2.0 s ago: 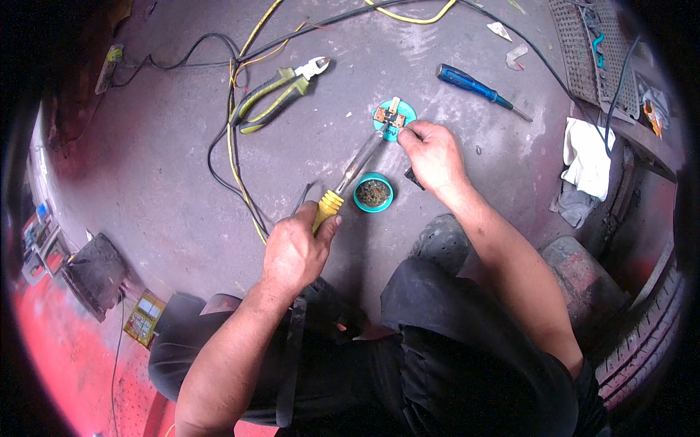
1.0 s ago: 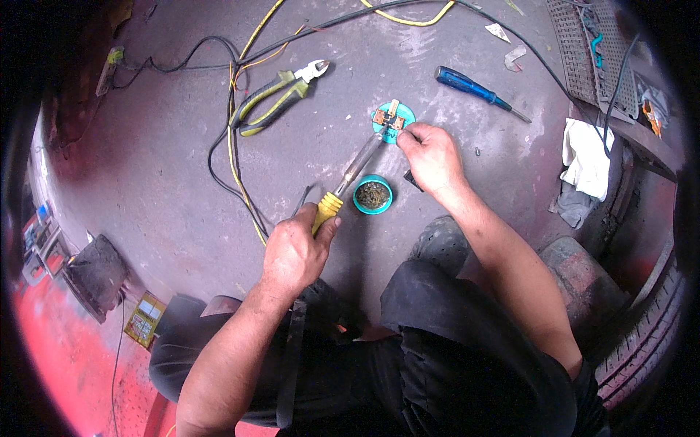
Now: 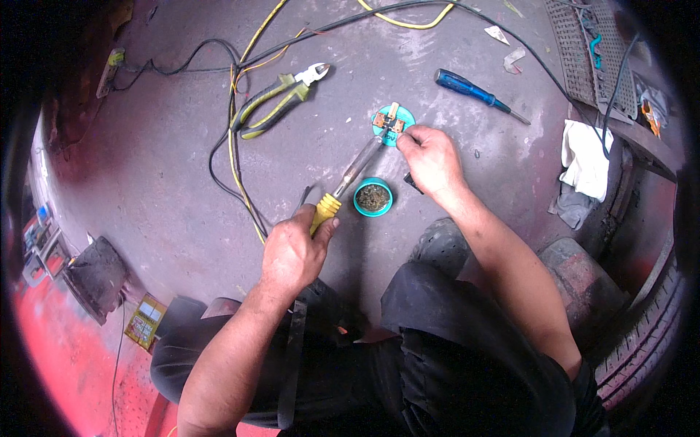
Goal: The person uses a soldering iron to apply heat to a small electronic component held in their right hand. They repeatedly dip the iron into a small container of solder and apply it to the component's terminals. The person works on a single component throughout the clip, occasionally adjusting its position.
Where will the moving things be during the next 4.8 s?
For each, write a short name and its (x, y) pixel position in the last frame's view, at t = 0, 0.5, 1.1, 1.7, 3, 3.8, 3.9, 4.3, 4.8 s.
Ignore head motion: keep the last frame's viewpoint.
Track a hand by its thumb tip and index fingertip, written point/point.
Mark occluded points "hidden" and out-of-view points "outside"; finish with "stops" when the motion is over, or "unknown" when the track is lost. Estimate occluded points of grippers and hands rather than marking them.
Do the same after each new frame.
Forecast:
left hand: (334, 222)/(311, 225) (326, 229)/(302, 223) (328, 226)/(309, 232) (331, 221)/(315, 237) (334, 218)/(320, 239) stops

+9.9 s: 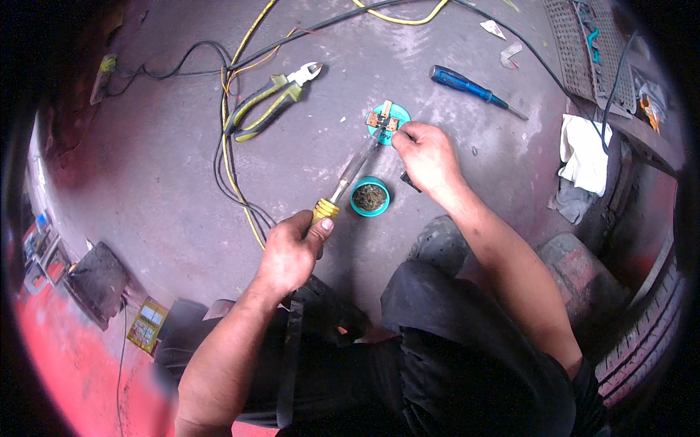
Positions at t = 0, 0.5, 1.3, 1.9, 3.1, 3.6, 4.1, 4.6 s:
yellow-handled soldering iron: (332, 200) (323, 201) (299, 19) (227, 199) (265, 170) (311, 192) (331, 202) (340, 204)
left hand: (329, 219)/(316, 240) (322, 226)/(302, 232) (288, 74)/(235, 88) (240, 233)/(240, 242) (283, 209)/(270, 211) (311, 218)/(295, 229) (325, 226)/(310, 236) (334, 230)/(317, 242)
right hand: (394, 135)/(398, 143) (395, 138)/(400, 147) (437, 165)/(440, 153) (415, 159)/(412, 153) (398, 180)/(404, 178) (404, 141)/(407, 135) (404, 137)/(409, 128) (402, 135)/(409, 129)

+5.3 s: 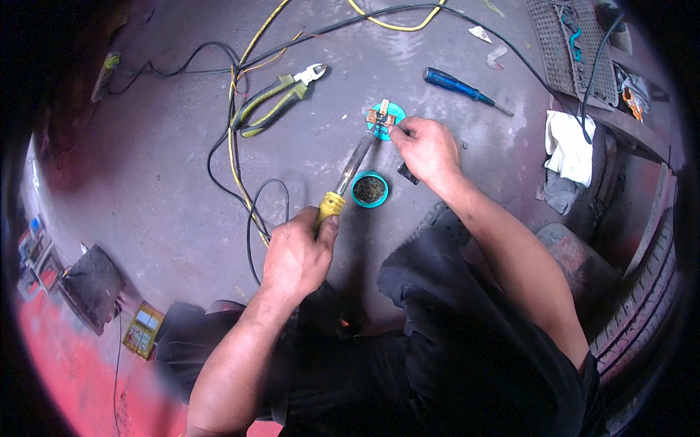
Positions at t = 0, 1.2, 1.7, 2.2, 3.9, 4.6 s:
yellow-handled soldering iron: (338, 193) (340, 191) (340, 191) (322, 187) (336, 184) (336, 184)
left hand: (333, 219)/(316, 229) (335, 215)/(317, 228) (334, 215)/(317, 227) (317, 216)/(299, 223) (327, 216)/(313, 194) (328, 216)/(315, 193)

